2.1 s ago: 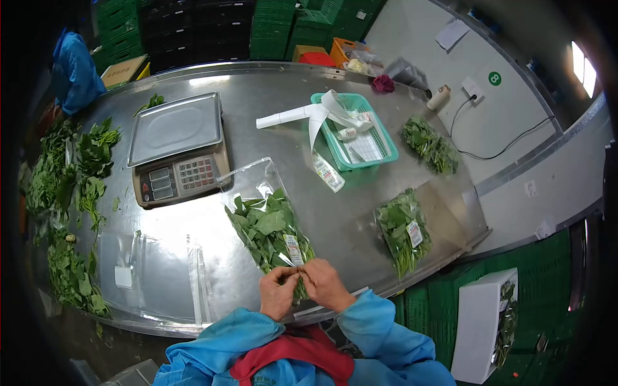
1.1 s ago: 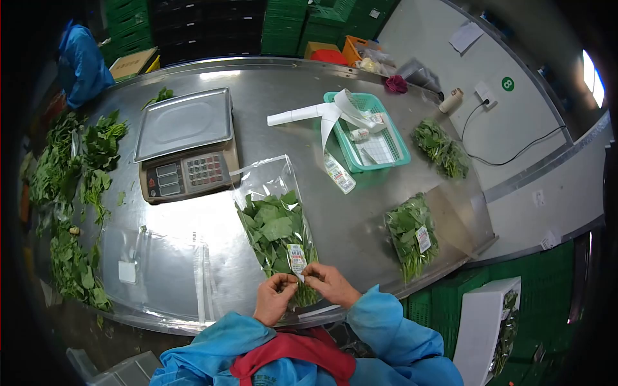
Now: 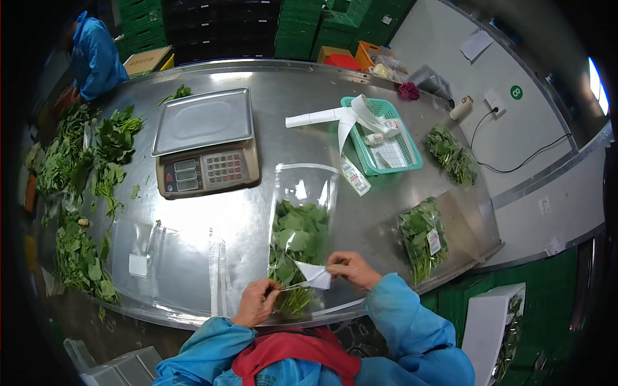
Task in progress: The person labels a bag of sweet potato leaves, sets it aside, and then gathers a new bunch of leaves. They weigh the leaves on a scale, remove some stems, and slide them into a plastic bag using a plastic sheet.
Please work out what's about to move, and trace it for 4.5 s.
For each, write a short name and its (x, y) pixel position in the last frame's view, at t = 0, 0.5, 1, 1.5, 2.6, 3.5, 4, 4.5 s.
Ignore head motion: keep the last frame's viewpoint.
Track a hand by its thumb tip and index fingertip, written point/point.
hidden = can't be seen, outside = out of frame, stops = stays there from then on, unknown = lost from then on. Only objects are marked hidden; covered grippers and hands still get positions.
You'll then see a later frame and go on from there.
white printed label sticker: (315, 276) (350, 264) (314, 280) (273, 300) (340, 290) (286, 288) (274, 281) (275, 279)
left hand: (277, 292)/(275, 288) (245, 278)/(242, 270) (285, 303)/(288, 296) (269, 304)/(277, 299) (264, 301)/(265, 291) (271, 295)/(274, 293) (264, 281)/(264, 279) (265, 277)/(264, 276)
right hand: (329, 268)/(327, 269) (373, 261)/(369, 260) (330, 289)/(331, 286) (285, 329)/(290, 316) (351, 292)/(349, 291) (294, 296)/(297, 288) (288, 300)/(291, 291) (291, 299)/(292, 293)

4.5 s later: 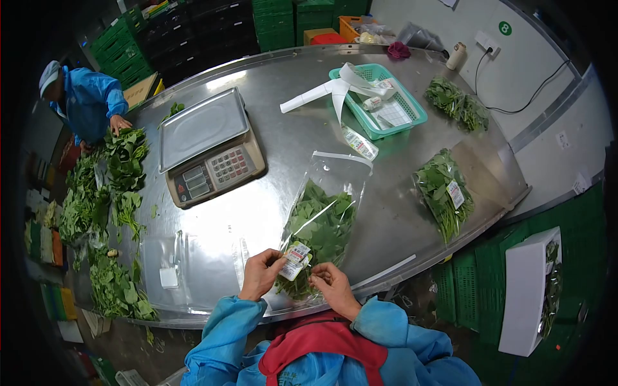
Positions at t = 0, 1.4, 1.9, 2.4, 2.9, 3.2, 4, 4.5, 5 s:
white printed label sticker: (295, 261) (302, 264) (396, 260) (397, 246) (401, 240) (405, 237) stops
clear plastic bag: (323, 219) (323, 219) (319, 226) (312, 227) (320, 217) (320, 217) (320, 217) (321, 220) (325, 216)
left hand: (284, 260)/(283, 260) (290, 267)/(290, 264) (282, 266)/(273, 249) (326, 268)/(306, 255) (339, 265)/(308, 256) (317, 258)/(291, 247) (334, 262)/(308, 260) (338, 279)/(312, 266) (325, 280)/(311, 268)
right hand: (312, 278)/(313, 272) (309, 268)/(308, 262) (396, 261)/(393, 257) (398, 251)/(397, 244) (403, 250)/(404, 239) (408, 239)/(412, 223) (511, 314)/(514, 308) (365, 244)/(366, 234) (361, 268)/(357, 262)

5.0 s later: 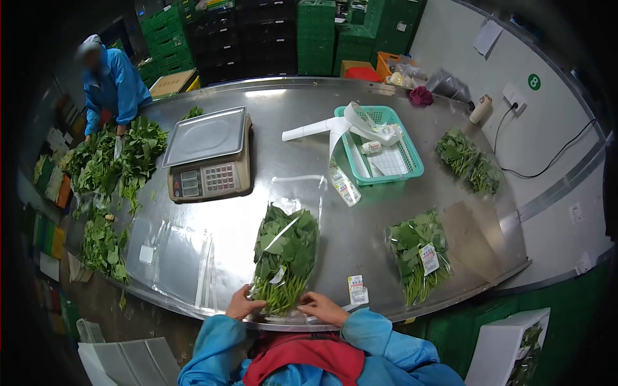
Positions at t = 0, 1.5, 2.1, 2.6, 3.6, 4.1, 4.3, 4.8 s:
bunch of sweet potato leaves: (286, 256) (258, 244) (260, 254) (274, 232) (289, 221) (292, 223) (292, 224) (297, 224)
clear plastic bag: (288, 246) (259, 245) (262, 248) (273, 238) (290, 221) (294, 217) (294, 217) (300, 215)
left hand: (266, 303)/(260, 288) (237, 292)/(240, 282) (232, 309)/(215, 299) (171, 192)/(167, 199) (258, 208)/(254, 207) (269, 199)/(267, 210) (267, 200)/(266, 214) (262, 202)/(260, 211)
right hand: (300, 304)/(302, 298) (266, 290)/(277, 285) (274, 312)/(281, 307) (343, 262)/(348, 259) (353, 200)/(350, 200) (284, 216)/(282, 204) (286, 207)/(284, 200) (285, 222)/(282, 218)

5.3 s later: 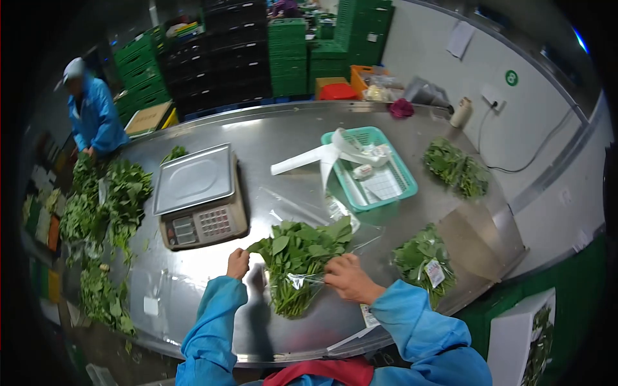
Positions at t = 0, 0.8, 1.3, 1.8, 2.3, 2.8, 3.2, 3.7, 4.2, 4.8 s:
bunch of sweet potato leaves: (299, 261) (279, 263) (279, 263) (279, 263) (279, 263) (276, 261) (274, 256) (226, 261) (218, 269) (203, 260)
clear plastic bag: (304, 265) (284, 264) (280, 266) (287, 268) (303, 291) (302, 279) (302, 279) (260, 267) (280, 269) (396, 316)
left hand: (245, 251)/(247, 256) (228, 265)/(229, 267) (253, 281)/(245, 284) (234, 281)/(230, 282) (257, 284)/(242, 279) (285, 294)/(262, 275) (288, 290)/(271, 275) (246, 292)/(259, 287) (233, 297)/(248, 291) (201, 298)/(231, 279)
right hand: (332, 284)/(328, 281) (318, 291)/(317, 271) (278, 304)/(278, 289) (303, 320)/(299, 316) (304, 295)/(302, 290) (299, 292)/(303, 287) (291, 296)/(290, 284) (273, 294)/(278, 274) (282, 301)/(280, 299) (437, 351)/(441, 343)

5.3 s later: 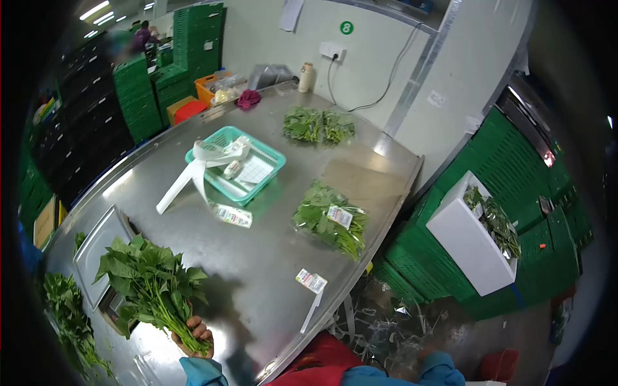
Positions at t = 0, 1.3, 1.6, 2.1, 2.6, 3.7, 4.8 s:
bunch of sweet potato leaves: (154, 288) (138, 332) (98, 359) (129, 311) (243, 292) (234, 306) (259, 321)
translucent plastic sheet: (364, 191) (355, 138) (286, 148) (242, 303) (218, 334) (219, 342) (248, 340)
left hand: (171, 330)/(186, 303) (184, 374)/(182, 350) outside/(145, 373) (181, 362)/(167, 336) (257, 331)/(227, 312) (258, 333)/(232, 325) (290, 364)/(276, 351)
right hand: (418, 360)/(417, 356) (386, 158)/(385, 156) (332, 188)/(318, 180) (294, 328)/(281, 331) (291, 347)/(283, 347) (248, 351)/(246, 348) (236, 321)/(232, 310)

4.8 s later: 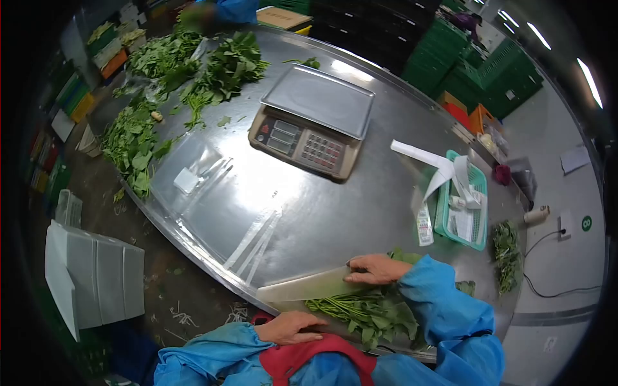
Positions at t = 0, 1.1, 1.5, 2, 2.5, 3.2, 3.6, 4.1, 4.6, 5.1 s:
bunch of sweet potato leaves: (372, 311) (380, 346) (377, 341) (378, 324) (340, 297) (278, 270) (280, 260) (352, 257) (366, 322) (342, 334)
translucent plastic sheet: (323, 291) (338, 321) (355, 320) (361, 301) (316, 277) (264, 249) (268, 241) (349, 224) (373, 289) (350, 304)
clear plastic bag: (216, 205) (216, 205) (216, 205) (216, 205) (215, 202) (206, 195) (210, 197) (341, 154) (383, 238) (371, 269)
left hand: (317, 341)/(327, 325) (315, 332)/(309, 324) (342, 294)/(333, 291) (239, 233)/(231, 229) (229, 228)/(227, 226) (231, 228)/(227, 226) (221, 244)/(215, 236) (227, 251)/(220, 226) (382, 254)/(383, 249) (339, 305)/(343, 290)
right hand: (349, 281)/(353, 269) (355, 325)/(352, 314) (376, 308)/(371, 305) (374, 305)/(366, 292) (325, 269)/(320, 258) (260, 238)/(274, 198) (271, 227)/(279, 200) (367, 219)/(379, 188) (393, 280)/(405, 269) (375, 310)/(367, 310)

